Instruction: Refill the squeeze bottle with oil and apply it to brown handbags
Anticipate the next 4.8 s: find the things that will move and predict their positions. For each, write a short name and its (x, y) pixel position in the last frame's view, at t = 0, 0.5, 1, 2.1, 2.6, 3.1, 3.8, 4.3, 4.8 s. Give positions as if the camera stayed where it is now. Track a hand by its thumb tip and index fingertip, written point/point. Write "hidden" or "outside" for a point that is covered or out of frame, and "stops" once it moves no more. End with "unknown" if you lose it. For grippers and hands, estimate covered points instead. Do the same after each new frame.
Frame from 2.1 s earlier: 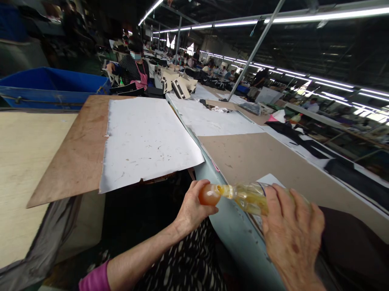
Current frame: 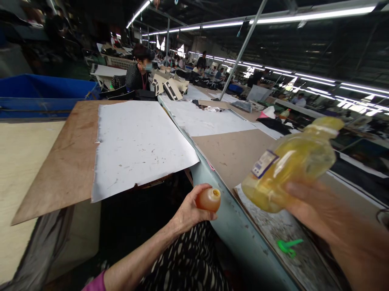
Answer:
round amber squeeze bottle: (208, 200) (205, 203) (191, 205) (222, 202) (248, 197) (259, 212) (260, 223) (259, 222) (256, 220)
clear plastic oil bottle: (291, 167) (312, 143) (328, 124) (244, 164) stops
green nozzle cap: (288, 247) (288, 247) (288, 247) (288, 247) (288, 247) (288, 247) (302, 243) (289, 221) (280, 218)
left hand: (218, 220)/(212, 190) (213, 221)/(209, 193) (196, 219)/(194, 195) (229, 214)/(220, 191) (259, 209)/(247, 187) (269, 226)/(257, 201) (274, 247)/(261, 212) (274, 248)/(261, 212) (272, 247)/(259, 211)

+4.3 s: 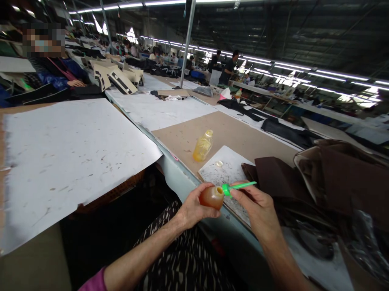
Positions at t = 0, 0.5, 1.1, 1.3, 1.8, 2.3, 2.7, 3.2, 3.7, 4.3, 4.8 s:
round amber squeeze bottle: (211, 198) (209, 197) (209, 198) (209, 200) (212, 198) (216, 202) (215, 190) (215, 192) (219, 202) (222, 192) (227, 211)
green nozzle cap: (231, 188) (225, 189) (222, 188) (223, 192) (228, 188) (232, 188) (228, 180) (229, 182) (233, 184) (236, 181) (244, 192)
left hand: (222, 217)/(214, 187) (220, 216)/(213, 187) (219, 217)/(213, 189) (220, 218)/(214, 190) (226, 217)/(219, 190) (226, 217)/(227, 197) (225, 204)/(218, 182) (227, 208)/(223, 186) (233, 214)/(232, 195) (235, 208)/(229, 185) (239, 225)/(241, 207)
right hand: (232, 192)/(231, 190) (225, 191)/(225, 191) (221, 190)/(221, 191) (221, 192)/(221, 192) (224, 196)/(220, 187) (229, 195)/(224, 190) (221, 185)/(224, 188) (233, 191)/(235, 179) (231, 192)/(227, 187) (232, 187)/(241, 185) (242, 200)/(237, 193)

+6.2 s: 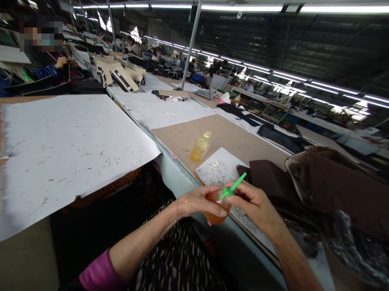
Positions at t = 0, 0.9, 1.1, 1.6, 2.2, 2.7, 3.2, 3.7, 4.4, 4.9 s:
round amber squeeze bottle: (217, 206) (221, 213) (219, 208) (218, 195) (210, 206) (203, 199) (206, 200) (204, 210) (203, 203) (216, 201)
green nozzle cap: (230, 190) (238, 200) (236, 195) (232, 186) (226, 196) (219, 191) (223, 196) (218, 202) (222, 203) (232, 190)
left hand: (227, 215)/(230, 201) (228, 223)/(237, 208) (228, 219)/(231, 204) (227, 204)/(217, 182) (208, 190)/(215, 196) (198, 180)/(203, 187) (200, 184)/(205, 190) (203, 189)/(212, 201) (196, 187)/(202, 192) (201, 188)/(202, 193)
right hand: (228, 196)/(225, 193) (236, 206)/(228, 198) (233, 202)/(228, 196) (227, 190)/(228, 189) (223, 203)/(220, 196) (214, 195)/(215, 192) (217, 198)/(219, 194) (215, 207)/(213, 203) (215, 204)/(218, 201) (224, 192)/(225, 195)

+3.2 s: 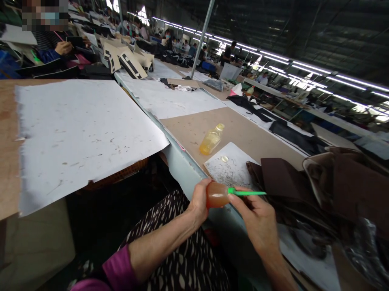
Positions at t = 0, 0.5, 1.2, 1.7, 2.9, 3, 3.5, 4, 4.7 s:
round amber squeeze bottle: (217, 195) (214, 204) (214, 197) (229, 197) (240, 176) stops
clear plastic oil bottle: (211, 140) (211, 140) (211, 140) (211, 140) (196, 134) (192, 139) (180, 162) (186, 172) (187, 180)
green nozzle cap: (237, 192) (232, 199) (235, 200) (246, 187) (248, 172) stops
small white bottle cap: (225, 158) (225, 158) (225, 158) (225, 158) hidden hidden (206, 153) (208, 161) (207, 171)
left hand: (211, 178)/(216, 184) (213, 183)/(223, 196) (207, 181)/(213, 187) (212, 182)/(213, 187) (202, 145)/(195, 133) (197, 150)/(190, 137) (183, 178)/(179, 155) (180, 187)/(182, 165) (181, 200)/(186, 173)
right hand: (231, 194)/(232, 190) (229, 203)/(226, 199) (228, 200)/(230, 196) (238, 189)/(237, 192) (217, 151)/(223, 149) (219, 153)/(224, 153) (204, 156)/(202, 150) (211, 166)/(203, 153) (209, 173)/(204, 166)

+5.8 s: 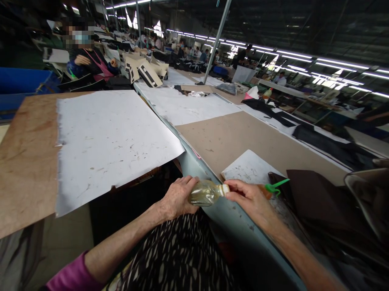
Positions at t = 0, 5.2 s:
left hand: (196, 206)/(200, 186) (183, 190)/(177, 196)

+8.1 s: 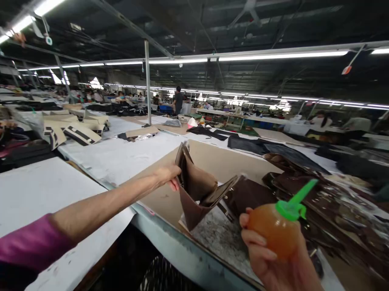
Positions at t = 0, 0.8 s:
round amber squeeze bottle: (274, 230) (227, 164)
green nozzle cap: (294, 206) (225, 145)
left hand: (182, 176)/(188, 174) (196, 195)/(186, 206)
right hand: (284, 217)/(254, 210) (238, 156)/(226, 156)

